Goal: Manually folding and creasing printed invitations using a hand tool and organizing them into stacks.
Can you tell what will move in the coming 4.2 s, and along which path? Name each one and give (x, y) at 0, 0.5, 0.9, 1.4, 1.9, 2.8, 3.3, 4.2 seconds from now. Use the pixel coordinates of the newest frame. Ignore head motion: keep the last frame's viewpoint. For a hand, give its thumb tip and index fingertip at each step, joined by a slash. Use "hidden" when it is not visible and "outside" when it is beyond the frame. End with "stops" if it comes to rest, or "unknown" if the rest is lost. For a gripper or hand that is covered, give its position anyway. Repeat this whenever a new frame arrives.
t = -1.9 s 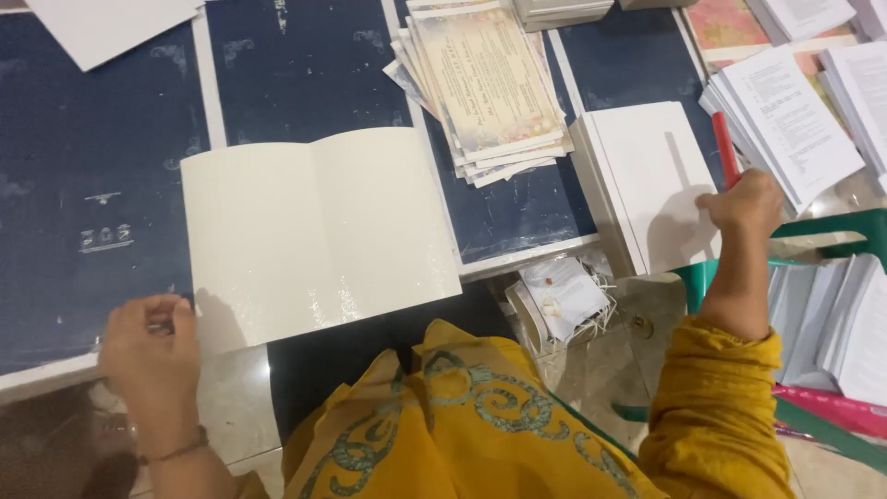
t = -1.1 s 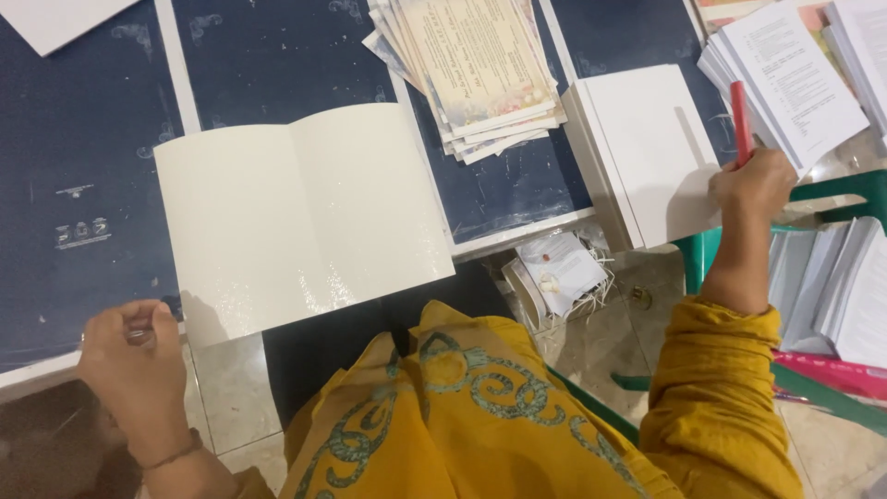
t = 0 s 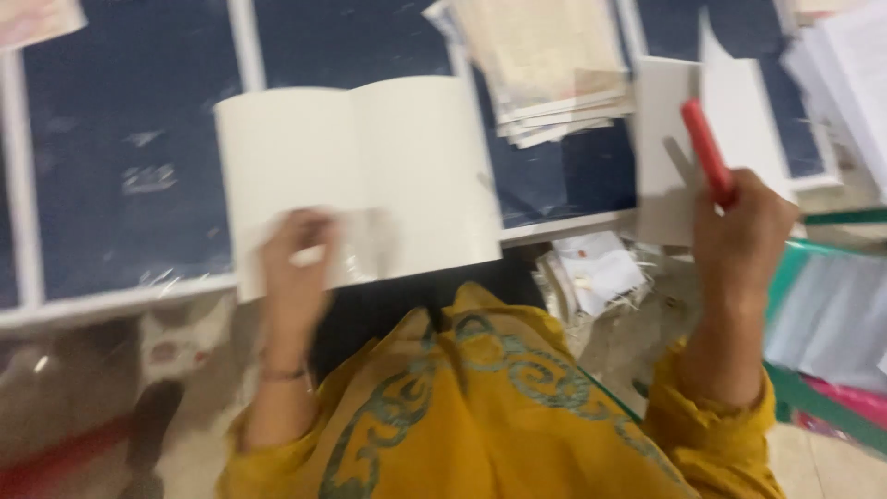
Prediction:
red creasing tool: (708, 155) (561, 188) (526, 176) (522, 184) (498, 174) (465, 165) (455, 200) (379, 97)
floral invitation cover: (360, 183) (360, 183) (315, 184) (310, 186) (349, 181) (318, 179) (397, 165) (402, 167)
white insert board: (728, 118) (481, 150) (425, 158) (425, 161) (423, 171) (410, 165) hidden hidden
left hand: (335, 227)/(335, 223) (417, 218)/(424, 212) (373, 240)/(363, 215) (371, 246)/(366, 221) (367, 245)/(370, 223) (340, 229)/(325, 202) (446, 227)/(423, 186) (449, 284)/(471, 246)
right hand: (716, 191)/(718, 197) (513, 216)/(558, 169) (483, 203)/(506, 220) (485, 211)/(495, 192) (480, 222)/(496, 212) (460, 210)/(477, 199) (463, 239)/(461, 196) (390, 104)/(372, 87)

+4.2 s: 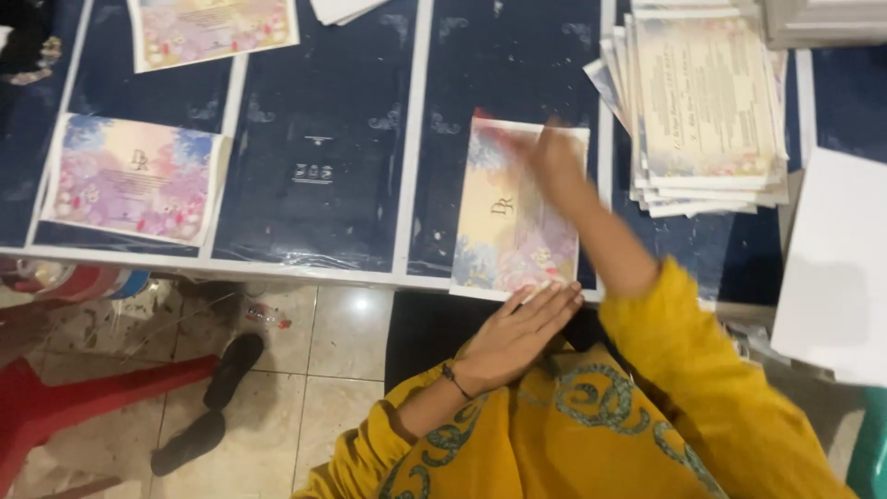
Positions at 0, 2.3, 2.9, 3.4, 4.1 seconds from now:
red creasing tool: (516, 141) (783, 221) (501, 83) (490, 104) (503, 68)
floral invitation cover: (518, 208) (688, 80) stops
floral invitation cover: (136, 177) (529, 59) (566, 32) (573, 35) (542, 66)
floral invitation cover: hidden (566, 124) (487, 67) stops
left hand: (547, 334)/(578, 304) (498, 129)/(505, 114) (431, 219)/(434, 207) stops
right hand: (523, 149)/(511, 132) (738, 254)/(743, 240) (500, 115)/(517, 88) (502, 99)/(500, 92) (516, 104)/(525, 104)

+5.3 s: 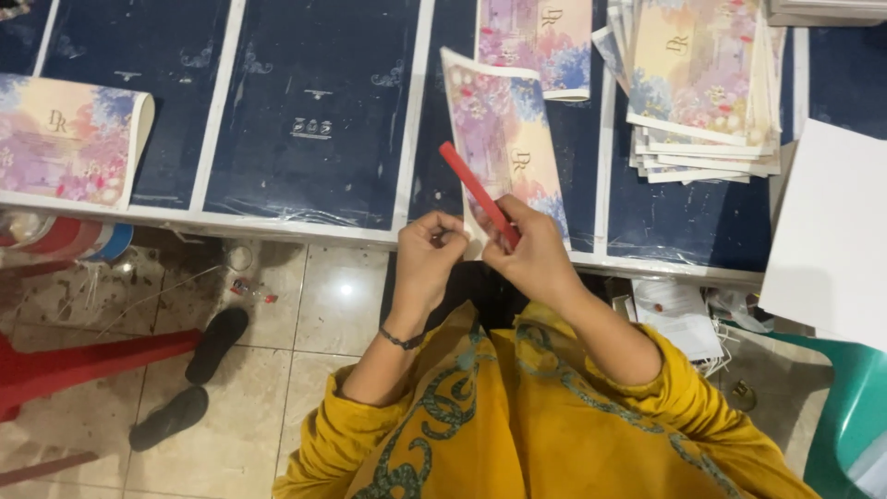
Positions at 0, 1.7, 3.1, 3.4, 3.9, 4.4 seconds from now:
red creasing tool: (480, 197) hidden (614, 164) (598, 170) (589, 160) (599, 185)
floral invitation cover: (507, 152) (488, 168) (472, 177) (473, 173) (470, 166) (533, 172)
white insert board: (832, 233) hidden (542, 183) (539, 183) (535, 177) hidden
left hand: (460, 236)/(462, 228) (484, 228)/(491, 213) (477, 249)/(485, 228) (485, 282)/(497, 271) (487, 214)/(498, 216) (557, 268)/(560, 220)

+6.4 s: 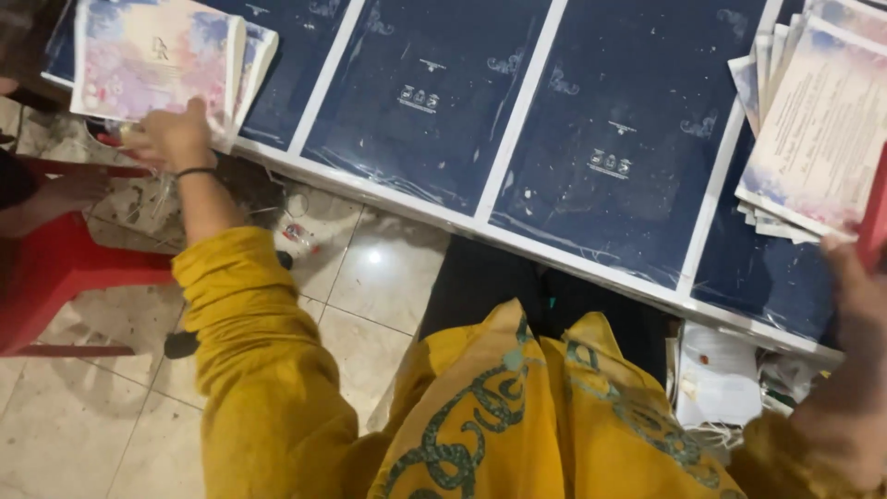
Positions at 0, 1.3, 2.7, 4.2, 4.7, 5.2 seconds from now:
red creasing tool: (874, 215) (754, 245) (711, 286) outside outside hidden
floral invitation cover: (825, 125) (876, 164) stops
floral invitation cover: (155, 58) (673, 25) (662, 199) (594, 200) stops
floral invitation cover: (252, 76) (649, 20) (807, 67) stops
left hand: (186, 100)/(127, 122) outside (714, 300)/(672, 287) (562, 220)/(571, 203) (794, 253)/(780, 171) (599, 258)/(603, 246)
right hand: (829, 240)/(847, 226) (727, 272)/(737, 259) (682, 282)/(677, 275) outside outside unknown

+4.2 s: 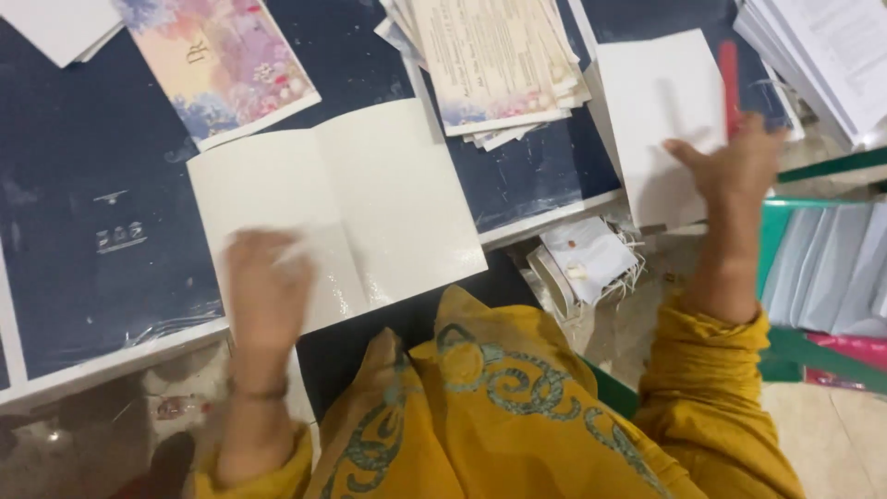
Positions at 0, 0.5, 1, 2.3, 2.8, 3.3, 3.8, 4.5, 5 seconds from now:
red creasing tool: (730, 94) (769, 107) hidden (451, 165) (446, 171) (454, 169) (458, 144) (362, 262) (450, 162)
floral invitation cover: (340, 211) (340, 211) (340, 211) (315, 228) (316, 226) (377, 197) (372, 193) (374, 201) (399, 189)
white insert board: (668, 128) (691, 122) hidden (382, 204) (386, 203) hidden hidden hidden hidden
left hand: (302, 256)/(297, 238) (519, 142)/(462, 90) (354, 266)/(356, 252) (349, 290)/(346, 266) (349, 354)/(346, 323) (412, 250)/(399, 214) (467, 313)/(461, 260) (389, 309)/(374, 277) (381, 309)/(343, 273)
right hand: (664, 141)/(730, 131) (703, 140)/(768, 135) unknown

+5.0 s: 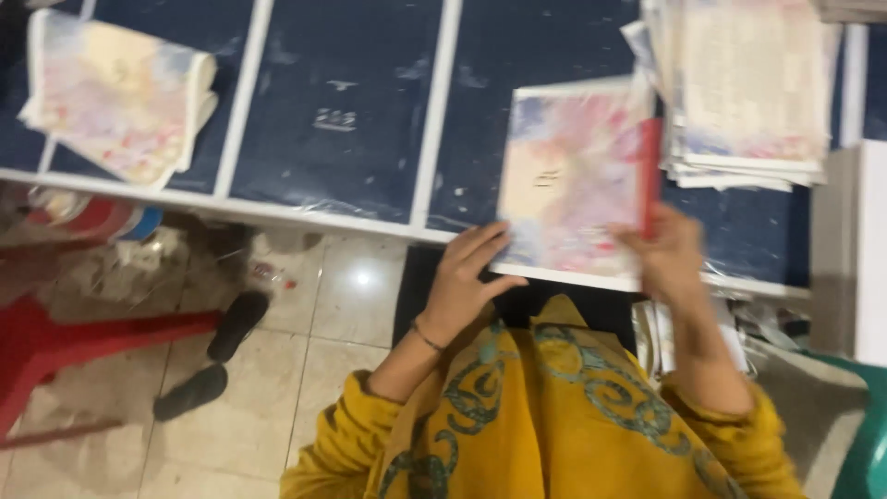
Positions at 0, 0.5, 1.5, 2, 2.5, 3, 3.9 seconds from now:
red creasing tool: (649, 180) (835, 112) (624, 212) (618, 214) (619, 210) (665, 226) (658, 253)
floral invitation cover: (575, 183) (743, 77) (739, 90) stops
floral invitation cover: hidden hidden hidden outside (555, 18) (566, 124) (563, 177)
left hand: (524, 281)/(510, 233) (436, 216)/(439, 194) (369, 26)/outside (570, 3)/outside (514, 37)/(512, 29) (486, 109)/(485, 122) (611, 260)/(586, 260)
right hand: (619, 227)/(629, 215) (771, 166)/(759, 172) (643, 224)/(655, 214) (642, 224)/(657, 215) (642, 224)/(654, 215) (630, 237)/(616, 226) (605, 261)/(599, 257)

